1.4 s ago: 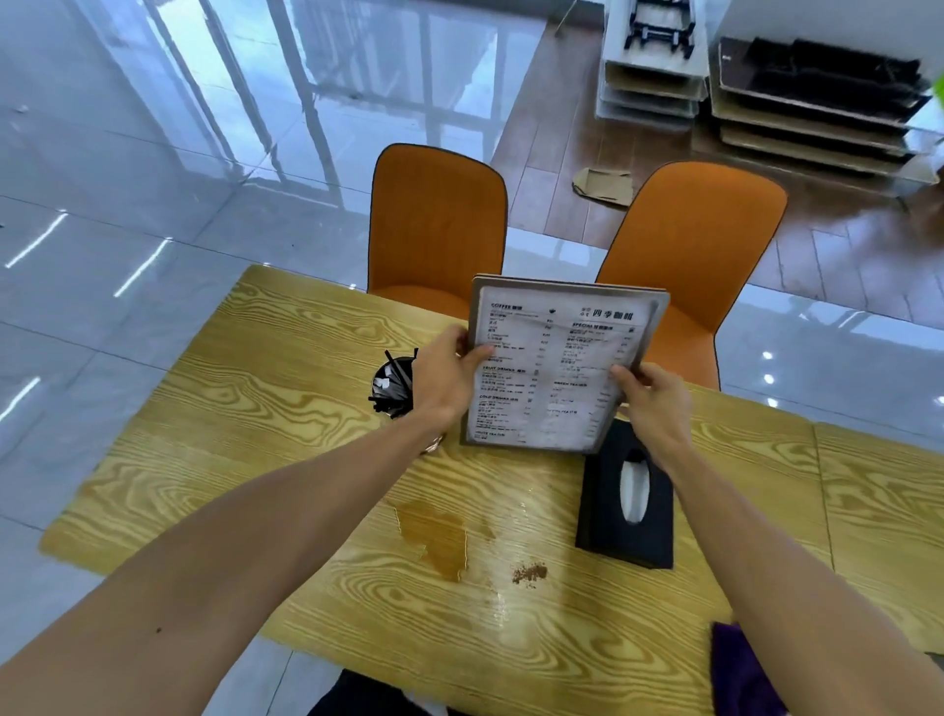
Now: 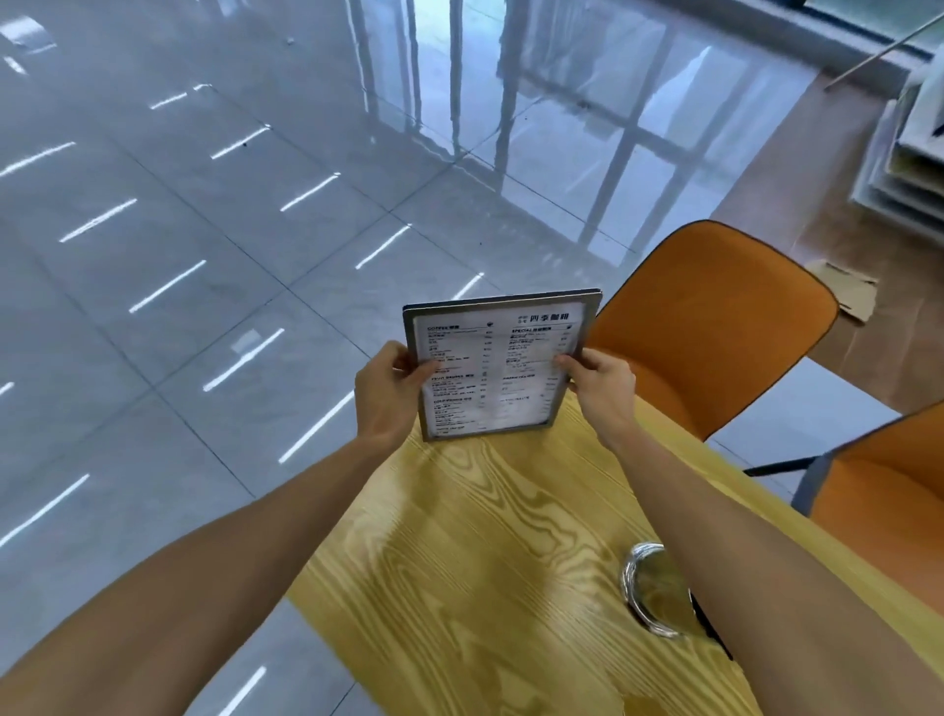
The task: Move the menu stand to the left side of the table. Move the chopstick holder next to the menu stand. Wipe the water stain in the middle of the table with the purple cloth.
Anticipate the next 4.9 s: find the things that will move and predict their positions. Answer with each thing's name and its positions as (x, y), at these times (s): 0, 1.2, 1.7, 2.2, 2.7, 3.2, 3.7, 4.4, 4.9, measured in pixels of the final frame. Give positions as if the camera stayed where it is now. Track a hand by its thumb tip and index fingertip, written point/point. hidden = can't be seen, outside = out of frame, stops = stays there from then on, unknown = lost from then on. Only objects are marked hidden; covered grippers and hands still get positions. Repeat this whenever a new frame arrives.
metal chopstick holder with black sticks: (667, 593) (689, 588) (486, 518) (386, 475) (381, 470) (365, 465) stops
left hand: (432, 364)/(421, 369) (664, 581)/(666, 570) (445, 520)/(457, 519) (327, 479)/(341, 476) (318, 492)/(336, 486) (544, 572)/(524, 567) outside/(835, 673) outside outside
right hand: (558, 358)/(554, 353) (740, 596)/(716, 604) (530, 523)/(509, 518) (417, 465)/(403, 464) (407, 468)/(406, 462) (579, 542)/(585, 508) outside/(920, 678) outside outside

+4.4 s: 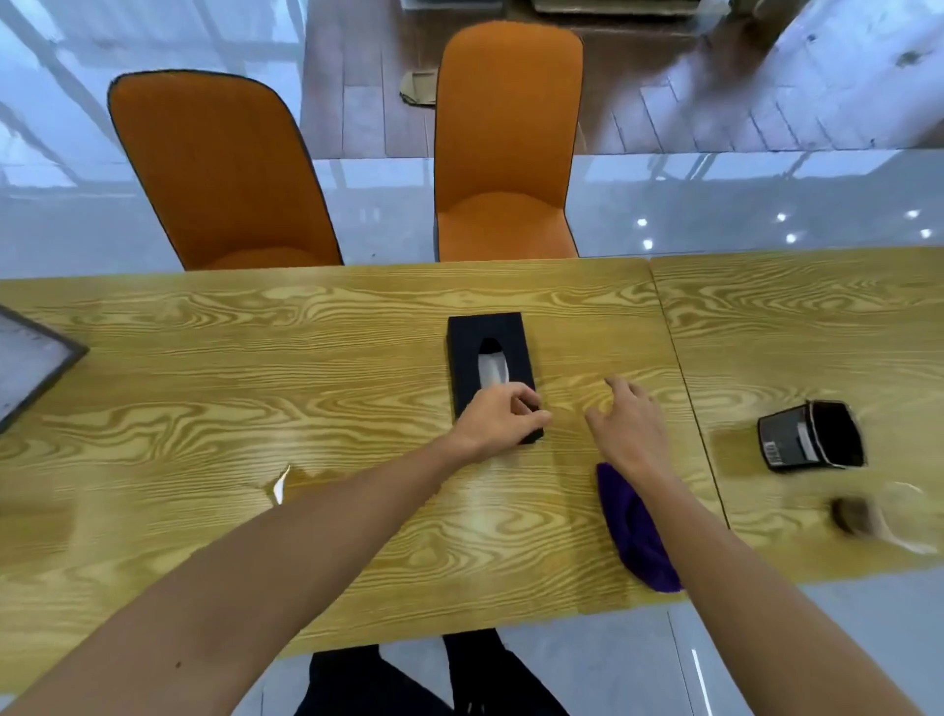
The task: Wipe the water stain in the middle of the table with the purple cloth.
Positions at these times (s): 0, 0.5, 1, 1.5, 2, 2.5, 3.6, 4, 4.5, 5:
purple cloth: (636, 528) (621, 547) (453, 539) (267, 558) (152, 597) (219, 590) (245, 422) (245, 468) (301, 592) (416, 585)
left hand: (552, 414)/(540, 407) (571, 509)/(548, 482) (453, 510)/(463, 508) (278, 486)/(304, 500) (179, 505)/(198, 529) (165, 542)/(165, 548) (280, 454)/(270, 411) (281, 502)/(272, 456) (335, 672)/(333, 620) (424, 645)/(417, 601)
right hand: (590, 409)/(610, 384) (598, 511)/(612, 522) (468, 500)/(479, 493) (337, 509)/(362, 486) (248, 531)/(248, 534) (346, 571)/(362, 574) (300, 451)/(298, 398) (304, 499)/(300, 447) (367, 674)/(349, 609) (466, 666)/(476, 601)

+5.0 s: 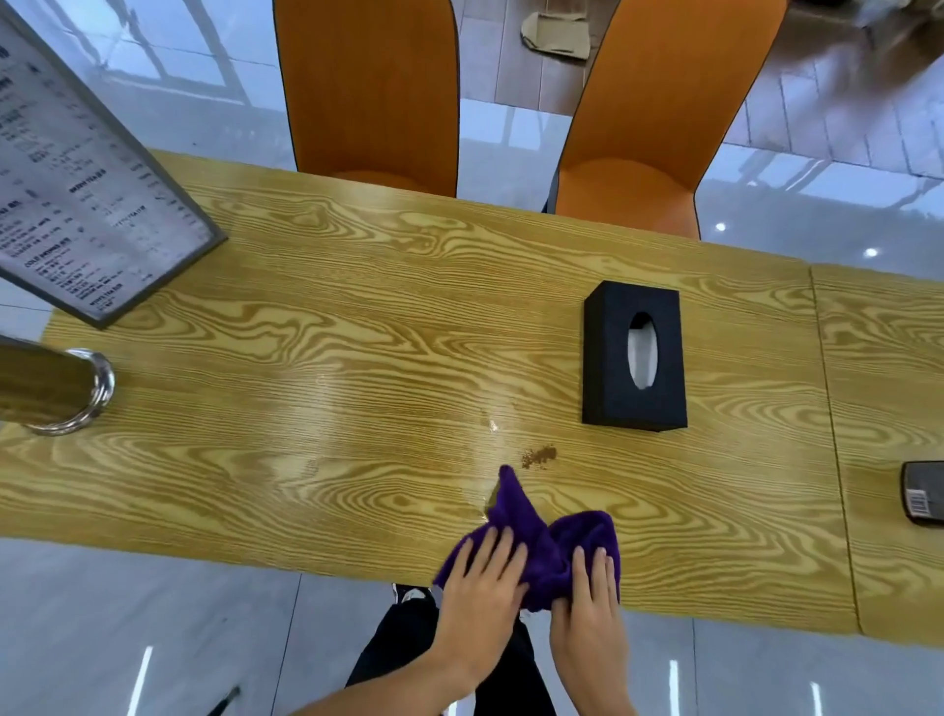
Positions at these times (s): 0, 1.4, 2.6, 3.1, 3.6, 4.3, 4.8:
purple cloth: (534, 546) (499, 384) (459, 331) (472, 429) (552, 559) (504, 457) (586, 515)
left hand: (525, 606)/(519, 561) (489, 419)/(494, 363) (441, 341)/(440, 310) (458, 443)/(462, 426) (534, 573)/(545, 571) (474, 477)/(460, 439) (569, 538)/(565, 517)
right hand: (556, 635)/(574, 574) (515, 421)/(507, 366) (491, 326)/(487, 309) (495, 426)/(487, 403) (562, 539)/(546, 521) (518, 439)/(499, 404) (594, 506)/(572, 478)

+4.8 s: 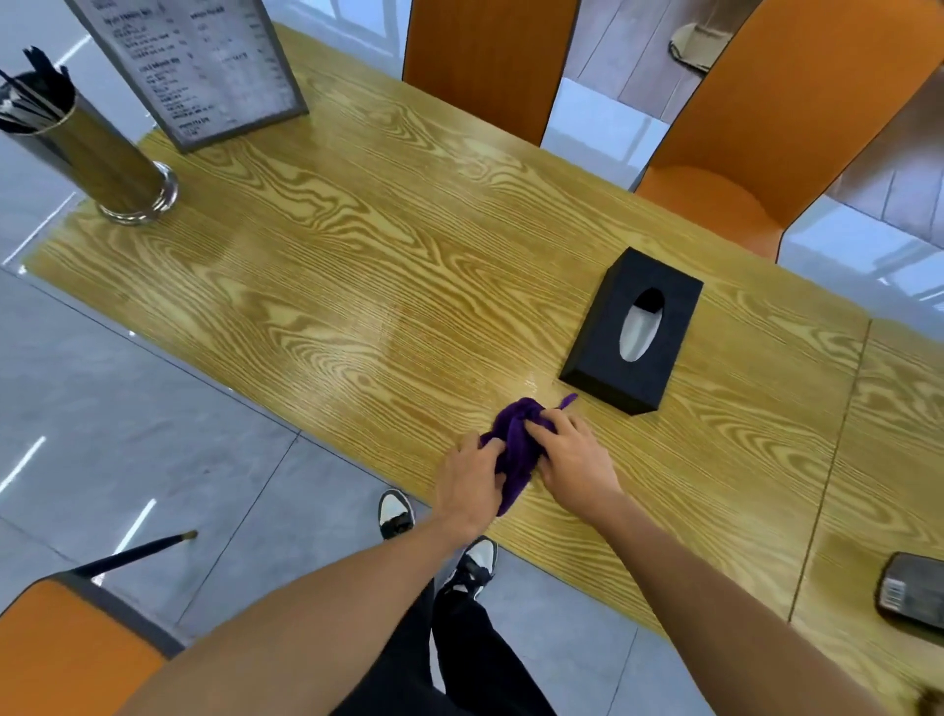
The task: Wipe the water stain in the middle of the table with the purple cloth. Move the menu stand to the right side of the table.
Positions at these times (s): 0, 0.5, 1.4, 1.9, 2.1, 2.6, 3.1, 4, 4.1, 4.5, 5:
framed menu stand: (199, 62) (199, 62) (199, 62) (199, 62) (199, 62) (199, 62) (223, 31) (459, 141) (481, 157) (516, 197) (530, 207)
purple cloth: (518, 443) (633, 578) (581, 472) stops
left hand: (500, 470)/(504, 451) (597, 607)/(616, 587) (460, 369)/(450, 347) (282, 156)/(265, 145) (222, 91)/(185, 86) outside/(59, 25) (135, 14)/(119, 29) (381, 99)/(360, 102) (405, 112)/(384, 114) (450, 158)/(429, 154) (452, 163)/(432, 160)
right hand: (537, 453)/(527, 423) (654, 592)/(629, 557) (484, 335)/(496, 326) (317, 166)/(333, 137) (274, 120)/(295, 93) outside outside (494, 109)/(501, 119) (519, 132)/(525, 140) (558, 189)/(562, 191) (561, 202)/(567, 202)

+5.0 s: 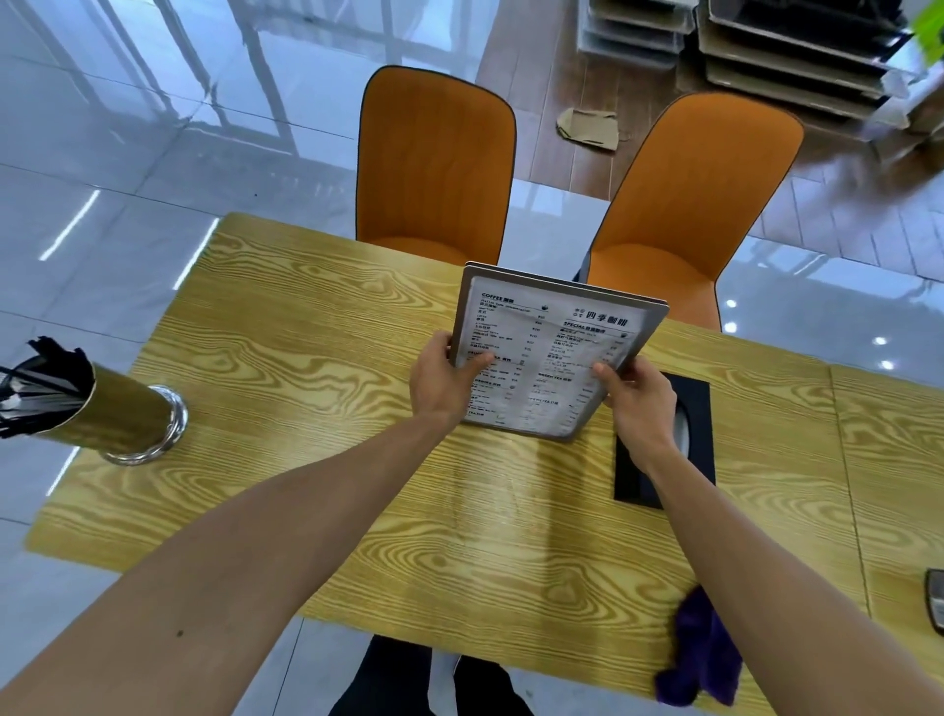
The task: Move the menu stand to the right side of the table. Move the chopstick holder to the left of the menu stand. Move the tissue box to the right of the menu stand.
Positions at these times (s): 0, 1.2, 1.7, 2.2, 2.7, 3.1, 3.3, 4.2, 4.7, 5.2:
metal chopstick holder with black sticks: (97, 406) (97, 406) (137, 393) (321, 349) (386, 371) (404, 372) stops
black tissue box: (671, 440) (671, 440) (671, 440) (671, 440) (671, 440) (671, 440) (671, 440) (673, 446) (665, 463) (658, 444)
left hand: (494, 353)/(469, 348) (82, 448)/outside (119, 413)/(62, 384) (315, 376)/(279, 337) (383, 394)/(356, 348) (406, 399)/(375, 348) (404, 412)/(369, 400) (620, 448)/(588, 420) (607, 460)/(591, 453) (590, 452)/(581, 447)
right hand: (597, 366)/(602, 364) (109, 424)/(130, 336) (107, 409)/(103, 360) (298, 363)/(304, 313) (376, 387)/(400, 349) (421, 400)/(434, 401) (499, 415)/(500, 445) (664, 508)/(672, 464) (693, 506)/(714, 448) (675, 489)/(705, 437)

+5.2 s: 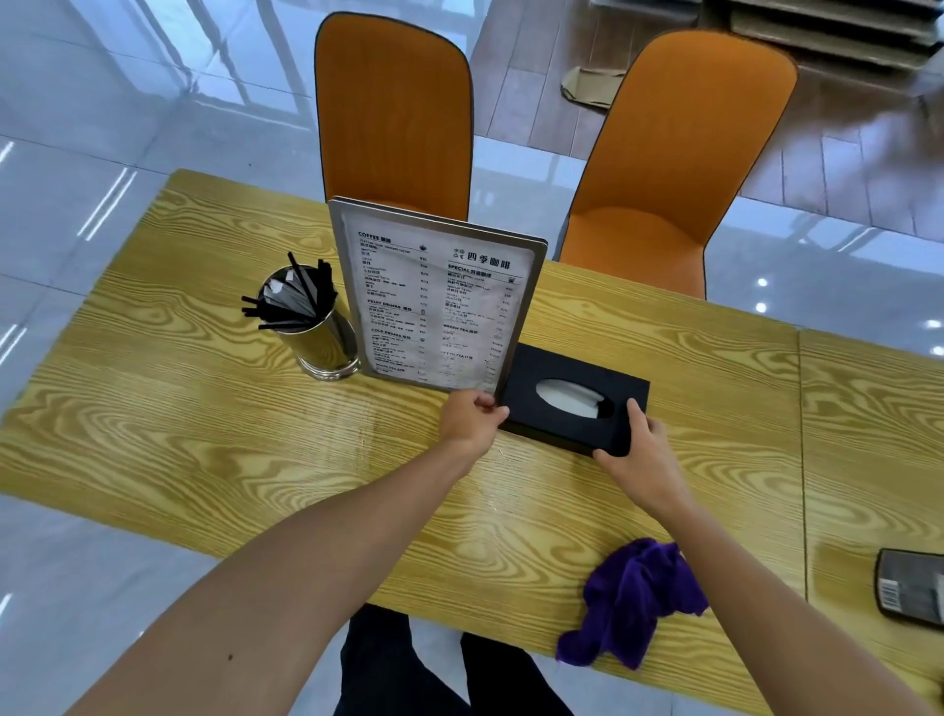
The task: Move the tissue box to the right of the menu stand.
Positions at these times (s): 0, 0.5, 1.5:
left hand: (505, 409)/(498, 404) (394, 260)/(325, 230) (286, 292)/(290, 296)
right hand: (592, 450)/(633, 398) (503, 294)/(507, 282) (504, 309)/(503, 299)

